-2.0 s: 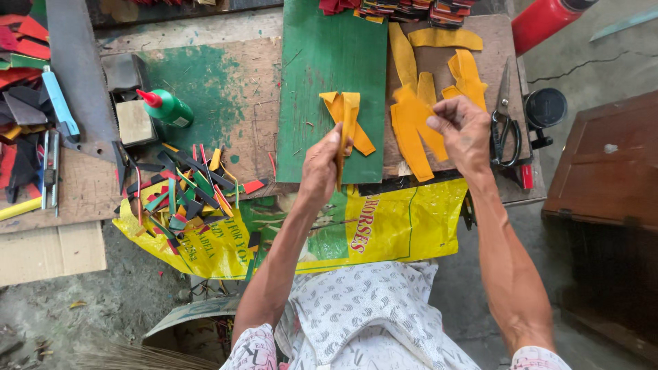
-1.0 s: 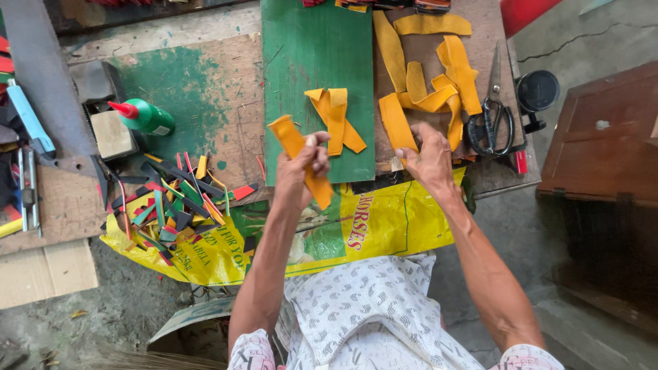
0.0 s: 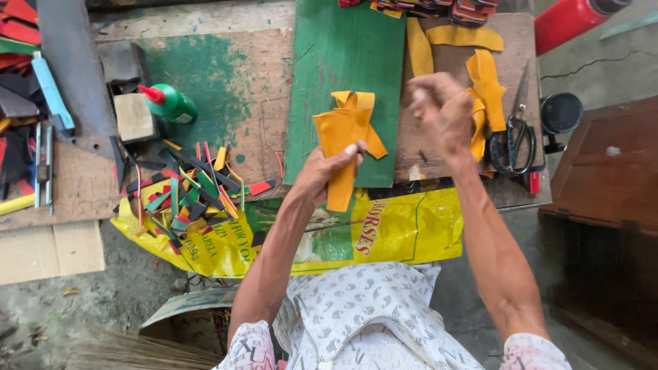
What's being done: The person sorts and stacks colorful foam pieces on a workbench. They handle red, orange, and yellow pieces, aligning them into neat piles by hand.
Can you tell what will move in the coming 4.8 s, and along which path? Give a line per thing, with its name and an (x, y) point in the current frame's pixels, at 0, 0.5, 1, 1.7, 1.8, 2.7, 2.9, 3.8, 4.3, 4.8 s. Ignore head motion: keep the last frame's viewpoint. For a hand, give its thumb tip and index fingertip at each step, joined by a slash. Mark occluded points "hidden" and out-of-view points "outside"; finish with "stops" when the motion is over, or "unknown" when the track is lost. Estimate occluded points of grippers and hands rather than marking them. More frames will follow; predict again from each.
bunch of yellow strips: (338, 156) (327, 142) (378, 154) (384, 140) (389, 140) (360, 153) (364, 152) (370, 149) (377, 142) (383, 145)
long tapered yellow strip: (419, 49) (436, 65) (409, 137) hidden hidden hidden hidden hidden hidden hidden
rounded yellow strip: (446, 96) (446, 96) (446, 96) (427, 114) (412, 118) hidden hidden hidden hidden hidden
straight yellow strip: (442, 114) (442, 114) (442, 114) (442, 114) (442, 114) (450, 95) (449, 101) hidden hidden hidden
wavy yellow strip: (478, 128) (478, 128) (478, 128) (478, 128) (478, 128) (478, 128) (478, 128) (471, 129) (435, 130) hidden
long curved yellow strip: (488, 88) (488, 88) (488, 88) (488, 88) (488, 88) (488, 88) (488, 88) (488, 88) (488, 88) (486, 175)
left hand: (355, 149)/(362, 145) (345, 131)/(348, 132) (404, 164)/(404, 158) (406, 140)/(406, 133) (406, 138)/(407, 128) (389, 161)/(375, 148) (396, 160)/(380, 145) (399, 148)/(388, 144) (401, 148)/(394, 138) (410, 149)/(406, 146)
right hand: (414, 100)/(411, 89) (455, 75)/(450, 67) (476, 114)/(477, 107) (432, 141)/(442, 122) (421, 144)/(430, 126) (445, 106)/(454, 102) (462, 108)/(481, 100) (425, 148)/(432, 136) (463, 133)/(480, 126) (500, 148)/(515, 139)

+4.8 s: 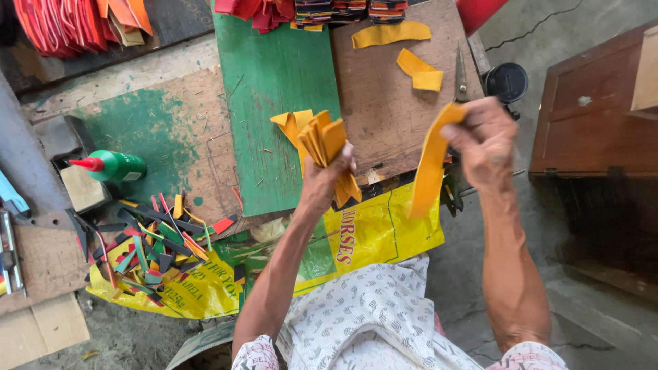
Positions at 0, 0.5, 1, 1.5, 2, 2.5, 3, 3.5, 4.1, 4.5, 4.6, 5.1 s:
bunch of yellow strips: (330, 154) (339, 163) (338, 161) (333, 164) (321, 164) (294, 176) (304, 224) (258, 230) (233, 240) (236, 230) (238, 233) (278, 220)
long curved yellow strip: (432, 159) (358, 162) (358, 154) hidden hidden hidden hidden hidden hidden hidden hidden hidden
folded yellow strip: (419, 71) (416, 72) (404, 145) (355, 149) (343, 175) hidden hidden hidden hidden hidden hidden hidden
arched yellow strip: (391, 34) (391, 34) (391, 34) (391, 34) (391, 34) (397, 110) (327, 241) (286, 220) (276, 237) (275, 239) (276, 246) (304, 248)
yellow strip with curled end: (303, 121) (303, 121) (303, 121) (303, 121) (303, 121) (303, 121) (303, 121) (303, 121) (303, 121) (291, 151) (296, 145) (342, 211)
left hand: (356, 152)/(354, 149) (357, 167)/(355, 153) (352, 161)/(356, 147) (348, 156)/(348, 145) (332, 165)/(332, 148) (301, 160)/(308, 159) (318, 213)/(317, 194) (273, 217)/(261, 206) (252, 229)/(237, 220) (259, 231)/(246, 209) (261, 235)/(251, 207) (297, 232)/(296, 191)
right hand: (441, 130)/(452, 118) (432, 92)/(429, 75) (404, 118)/(414, 108) (362, 139)/(362, 133) (414, 58)/(420, 31) (428, 97)/(418, 93) (314, 202)/(303, 156) (321, 229)/(316, 216) (327, 220)/(329, 221) (309, 148)/(303, 131) (314, 142)/(311, 128) (321, 207)/(314, 177)

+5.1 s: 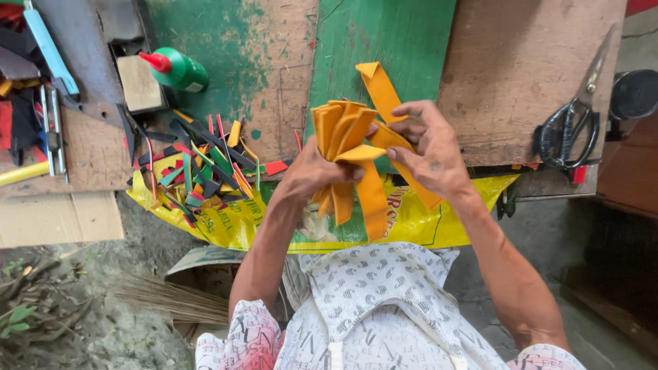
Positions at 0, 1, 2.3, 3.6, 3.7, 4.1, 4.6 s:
bunch of yellow strips: (339, 154) (334, 114) (323, 91) (359, 116) (342, 105) (316, 113) (332, 127)
arched yellow strip: (372, 198) (386, 157) (384, 82) (418, 137) (405, 110) (407, 108) (424, 126)
yellow strip with curled end: (406, 164) (402, 118) (494, 81) stops
left hand: (359, 175)/(367, 126) (353, 136)/(359, 85) (335, 84)/(350, 57) (383, 113)/(376, 101) (372, 105)/(361, 90) (340, 106)/(325, 94) (355, 121)/(343, 108)
right hand: (388, 153)/(391, 117) (427, 147)/(409, 111) (407, 112)/(409, 87) (407, 131)/(421, 99) (405, 145)/(414, 119) (444, 133)/(448, 107) (456, 146)/(456, 135)

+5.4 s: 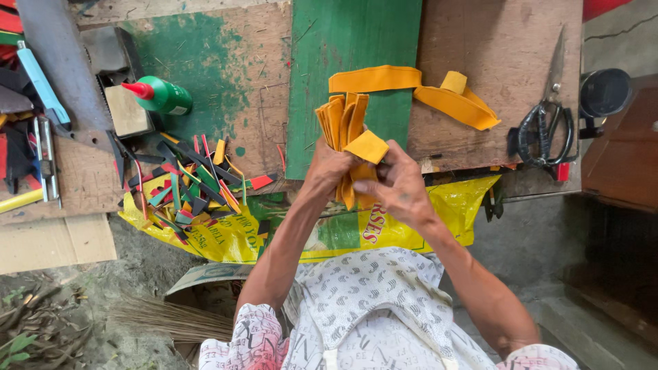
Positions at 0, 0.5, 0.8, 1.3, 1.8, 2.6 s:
bunch of yellow strips: (347, 144) (341, 143) (340, 139) (331, 141) (325, 135) (323, 141)
folded yellow strip: hidden (407, 131) (386, 150) (408, 128) (406, 112) (383, 103)
left hand: (366, 148)/(363, 132) (353, 151)/(364, 125) (359, 147)/(356, 121) (344, 144)/(351, 118) (341, 136)/(334, 111) (329, 151)/(341, 120)
right hand: (363, 182)/(368, 157) (407, 155)/(408, 117) (385, 158)/(384, 134) (400, 135)/(406, 109) (409, 124)/(404, 111) (392, 140)/(388, 114)

